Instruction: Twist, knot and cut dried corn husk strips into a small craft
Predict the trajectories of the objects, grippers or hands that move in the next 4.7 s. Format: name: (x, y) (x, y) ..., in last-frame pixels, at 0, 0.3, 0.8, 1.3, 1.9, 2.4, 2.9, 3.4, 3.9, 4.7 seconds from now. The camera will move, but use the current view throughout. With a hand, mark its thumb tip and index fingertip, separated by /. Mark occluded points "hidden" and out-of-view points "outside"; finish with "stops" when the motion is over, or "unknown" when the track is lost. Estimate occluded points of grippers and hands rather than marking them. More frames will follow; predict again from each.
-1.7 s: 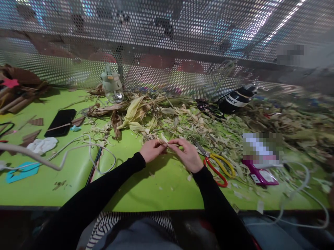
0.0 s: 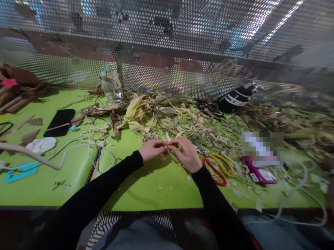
left hand: (167, 148)/(170, 148) (166, 146)/(169, 144) (167, 148)/(170, 146) (168, 147)/(170, 145) (169, 149)/(170, 147) (168, 140)/(166, 136) (166, 138)/(167, 134) (171, 146)/(168, 140) (169, 143)/(167, 140) (175, 147)/(171, 152)
right hand: (170, 145)/(169, 145) (173, 143)/(171, 143) (172, 144)/(171, 145) (175, 142)/(174, 141) (169, 146)/(168, 146) (164, 146)/(164, 151) (159, 154)/(161, 159) (172, 140)/(172, 144) stops

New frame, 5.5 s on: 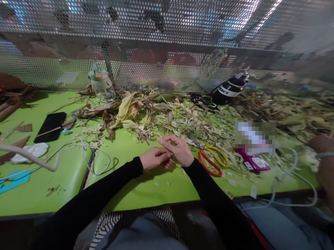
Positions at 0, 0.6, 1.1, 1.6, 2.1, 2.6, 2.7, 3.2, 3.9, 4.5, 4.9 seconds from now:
knotted corn husk strips: (168, 150) (165, 145) (159, 139) (157, 137) (163, 137) (162, 139) (163, 139) (160, 140) (162, 143) (161, 141) (159, 139)
left hand: (175, 154)/(171, 159) (166, 143)/(166, 147) (161, 135)/(164, 134) (156, 132)/(162, 133) (162, 135)/(160, 136) (165, 140)/(163, 144) (164, 140)/(164, 141) (162, 136)/(161, 136) (166, 148)/(166, 150) (164, 140)/(158, 143) (156, 133)/(161, 132)
right hand: (161, 141)/(162, 145) (168, 136)/(170, 142) (156, 143)/(160, 150) (166, 135)/(166, 138) (169, 134)/(167, 136) (168, 135)/(167, 139) (171, 132)/(167, 137) (160, 146)/(164, 152) (162, 141)/(162, 141) (164, 141)/(166, 147) (165, 141)/(168, 141)

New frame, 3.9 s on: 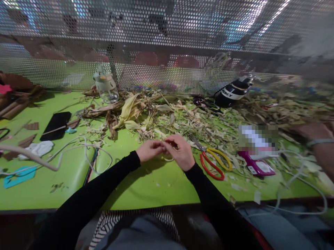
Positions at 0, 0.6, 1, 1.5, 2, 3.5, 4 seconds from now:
knotted corn husk strips: (163, 144) (163, 143) (161, 140) (159, 138) (159, 139) (162, 140) (162, 142)
left hand: (168, 149)/(168, 151) (166, 141)/(160, 144) (158, 134)/(162, 134) (163, 136)/(163, 136) (161, 140)/(163, 135) (167, 145)/(165, 147) (164, 146)/(164, 148)
right hand: (164, 142)/(164, 142) (166, 142)/(167, 148) (167, 142)/(170, 142) (162, 145)/(162, 149) (167, 142)/(162, 141) stops

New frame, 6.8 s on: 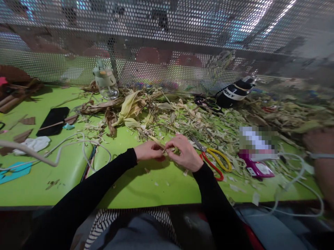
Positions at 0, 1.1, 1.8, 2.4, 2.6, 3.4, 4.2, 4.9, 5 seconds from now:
knotted corn husk strips: (164, 148) (163, 142) (157, 132) (161, 139) (160, 143) (159, 145) (162, 137) (162, 136) (163, 138)
left hand: (165, 156)/(166, 156) (167, 149)/(167, 148) (162, 133)/(163, 130) (167, 141)/(163, 141) (169, 148)/(167, 148) (171, 152)/(168, 157) (164, 135)/(167, 133) (166, 137)/(166, 136) (167, 139)/(167, 138)
right hand: (167, 149)/(167, 151) (167, 144)/(167, 144) (159, 147)/(162, 153) (175, 134)/(175, 140) (171, 137)/(169, 136) (163, 146)/(163, 142) (169, 139)/(170, 143) (173, 137)/(171, 138) (171, 138)/(168, 142)

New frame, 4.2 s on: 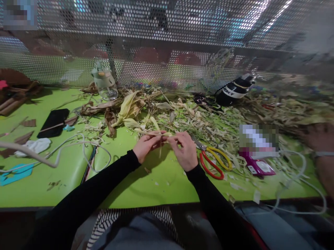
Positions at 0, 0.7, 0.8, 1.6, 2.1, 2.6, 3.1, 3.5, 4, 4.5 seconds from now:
knotted corn husk strips: (161, 136) (161, 135) (163, 138) (164, 145) (163, 138) (162, 136) (162, 136) (165, 136) (160, 137) (163, 138)
left hand: (163, 135)/(166, 132) (164, 136)/(166, 135) (166, 139)/(166, 137) (171, 149)/(169, 154) (165, 138)/(168, 136) (164, 136)/(167, 133) (165, 139)/(167, 133) (163, 137)/(161, 132) (164, 136)/(163, 136) (168, 143)/(165, 140)
right hand: (168, 138)/(169, 142) (172, 136)/(170, 137) (170, 137)/(168, 141) (167, 140)/(169, 144) (170, 136)/(170, 135) (173, 136)/(172, 139) (163, 144)/(163, 136) (171, 137)/(169, 136) (165, 144)/(161, 142) (169, 138)/(169, 139)

